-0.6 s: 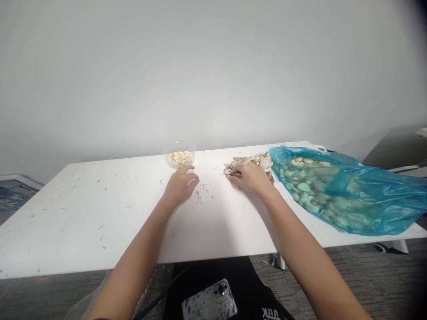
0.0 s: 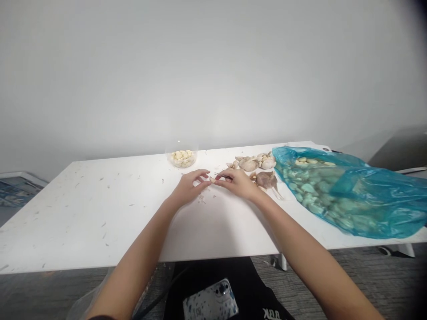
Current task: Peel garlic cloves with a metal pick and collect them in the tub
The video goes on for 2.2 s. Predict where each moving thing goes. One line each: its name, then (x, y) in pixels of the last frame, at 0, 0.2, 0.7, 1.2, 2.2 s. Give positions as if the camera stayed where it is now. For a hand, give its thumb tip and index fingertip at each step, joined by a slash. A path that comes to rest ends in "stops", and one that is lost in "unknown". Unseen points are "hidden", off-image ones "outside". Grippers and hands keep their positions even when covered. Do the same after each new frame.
small metal pick: (216, 180) (215, 178) (213, 176) (213, 179) (218, 172)
unpeeled garlic clove: (211, 180) (209, 180) (205, 177) stops
left hand: (209, 183)/(210, 174) (209, 178)/(210, 176) (206, 173)/(207, 172) stops
right hand: (214, 182)/(217, 183) (214, 181)/(214, 177) (217, 179)/(216, 177) (217, 181)/(216, 180) (221, 175)/(220, 174)

